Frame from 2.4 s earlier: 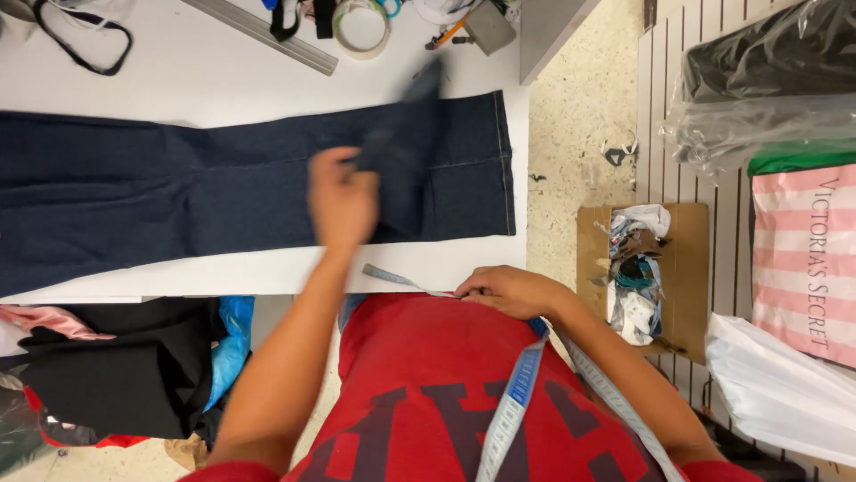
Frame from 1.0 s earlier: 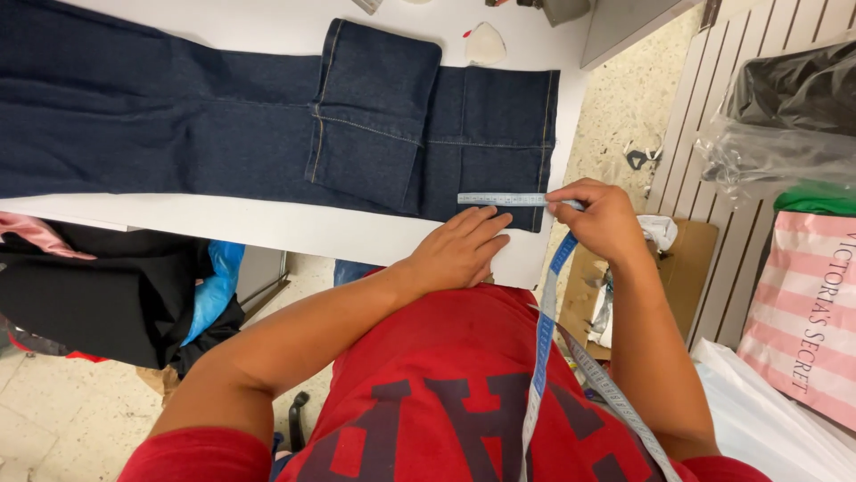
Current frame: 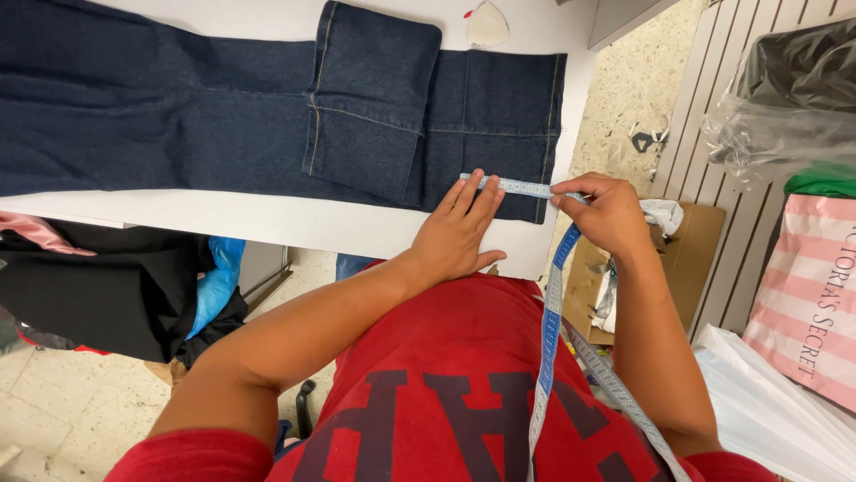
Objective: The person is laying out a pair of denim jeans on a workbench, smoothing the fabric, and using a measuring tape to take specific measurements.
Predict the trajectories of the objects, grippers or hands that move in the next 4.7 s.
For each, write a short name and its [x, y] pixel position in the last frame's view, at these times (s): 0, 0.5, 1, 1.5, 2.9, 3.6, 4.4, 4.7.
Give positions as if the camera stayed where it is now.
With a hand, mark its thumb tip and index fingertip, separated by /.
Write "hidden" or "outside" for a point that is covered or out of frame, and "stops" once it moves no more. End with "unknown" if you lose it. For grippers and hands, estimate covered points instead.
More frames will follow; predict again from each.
dark blue denim jeans: [267, 114] [267, 114] [267, 114] [267, 114] [267, 114] [267, 114] [210, 123] [220, 118]
blue and white measuring tape: [558, 265] [552, 268] [545, 272] [553, 270] [558, 268] [564, 285] [501, 348] [501, 348]
left hand: [506, 256]/[502, 193] [488, 244]/[497, 199] [477, 241]/[498, 201] [483, 244]/[500, 197] [486, 246]/[503, 202] [480, 253]/[506, 223] [471, 179]/[484, 161] [439, 209]/[436, 162]
right hand: [557, 204]/[552, 191] [554, 209]/[549, 195] [551, 213]/[546, 198] [557, 208]/[553, 196] [561, 205]/[570, 181] [574, 218]/[582, 188] [577, 153]/[593, 127] [523, 165]/[556, 125]

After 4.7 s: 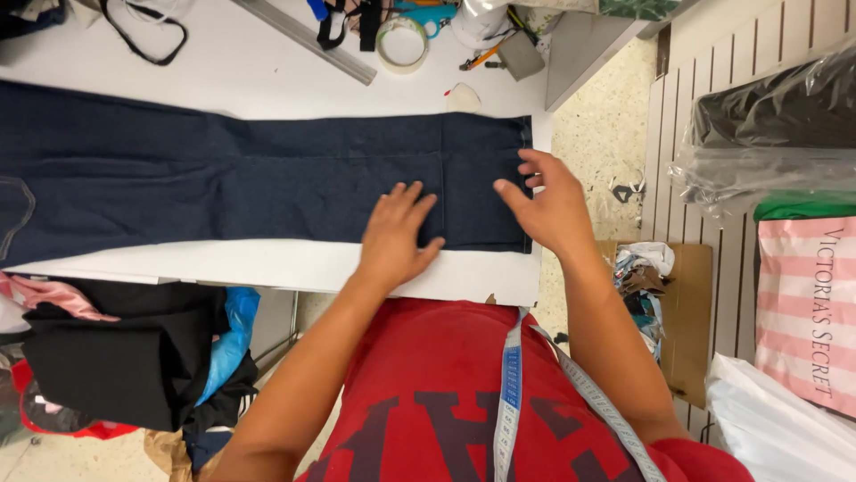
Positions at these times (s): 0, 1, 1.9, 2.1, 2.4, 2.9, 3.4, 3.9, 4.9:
dark blue denim jeans: [247, 177] [266, 179] [272, 177] [268, 178] [269, 180] [276, 180] [284, 177] stops
left hand: [435, 238]/[429, 198] [425, 259]/[439, 244] [442, 279]/[461, 259] [449, 262]/[459, 246] [456, 178]/[455, 136] [509, 149]/[509, 145] [532, 147]/[530, 147] [538, 155]/[533, 151] [429, 267]/[433, 234]
right hand: [501, 188]/[524, 156] [545, 246]/[531, 244] [551, 146]/[551, 135] [524, 157]/[537, 141] [538, 153]/[547, 149] [537, 164]/[539, 170] [539, 169]/[548, 165] [526, 203]/[548, 179] [516, 291]/[510, 271]

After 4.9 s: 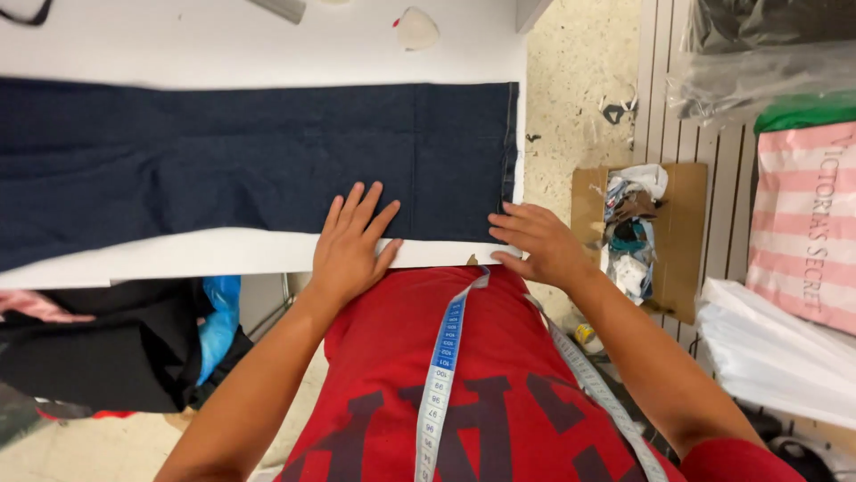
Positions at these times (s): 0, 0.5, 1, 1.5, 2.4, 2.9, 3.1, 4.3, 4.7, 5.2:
dark blue denim jeans: [234, 161] [234, 161] [234, 161] [234, 161] [234, 161] [234, 161] [216, 163] [209, 146] [203, 149] [204, 158]
left hand: [399, 240]/[399, 203] [383, 231]/[391, 194] [403, 245]/[423, 217] [422, 255]/[440, 226] [442, 183]/[417, 130] [446, 132]/[432, 78] [449, 132]/[440, 94] [476, 108]/[477, 101] [497, 143]/[476, 111] [539, 132]/[539, 120]
right hand: [498, 252]/[489, 232] [507, 231]/[497, 225] [514, 242]/[501, 232] [474, 192]/[491, 144] [481, 121]/[508, 71] [516, 113]/[531, 82] [512, 116]/[534, 86] [512, 131]/[524, 89] [513, 120]/[527, 99] [527, 169]/[532, 142]

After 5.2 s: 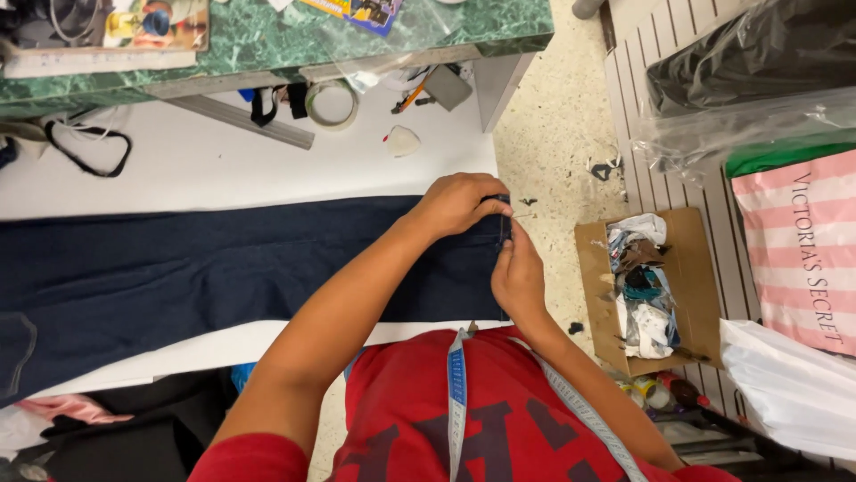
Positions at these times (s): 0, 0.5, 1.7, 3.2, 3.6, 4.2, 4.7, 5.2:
dark blue denim jeans: [238, 265] [239, 270] [209, 276] [234, 291] [226, 290] [208, 279] stops
left hand: [509, 210]/[509, 200] [508, 200]/[502, 192] [275, 265]/[239, 247] outside outside outside outside [443, 310]/[445, 284]
right hand: [506, 241]/[508, 218] [504, 252]/[513, 231] [456, 233]/[486, 188] [444, 233]/[446, 212] unknown

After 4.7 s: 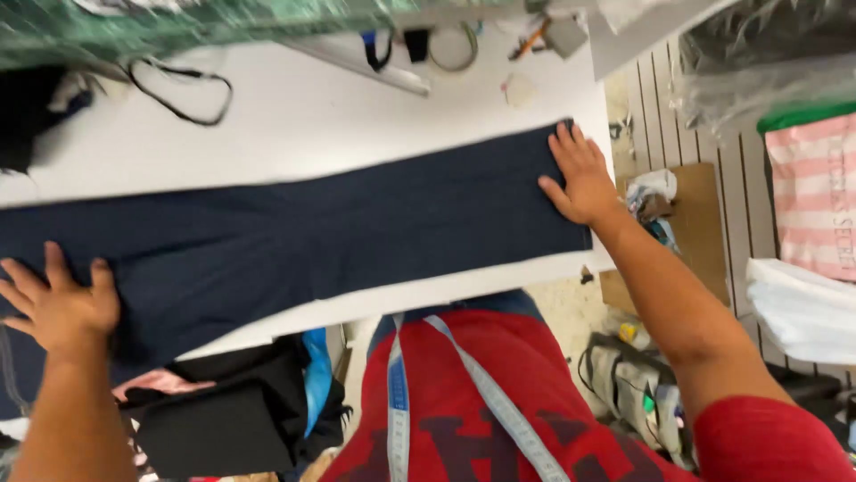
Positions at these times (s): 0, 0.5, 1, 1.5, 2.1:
left hand: [103, 272]/[50, 251] [565, 260]/[568, 235] [598, 242]/[599, 231] [607, 254]/[610, 247] [611, 227]/[599, 193]
right hand: [543, 189]/[551, 144] [598, 160]/[597, 139] [574, 180]/[563, 152] [586, 167]/[576, 144] [586, 164]/[572, 140]

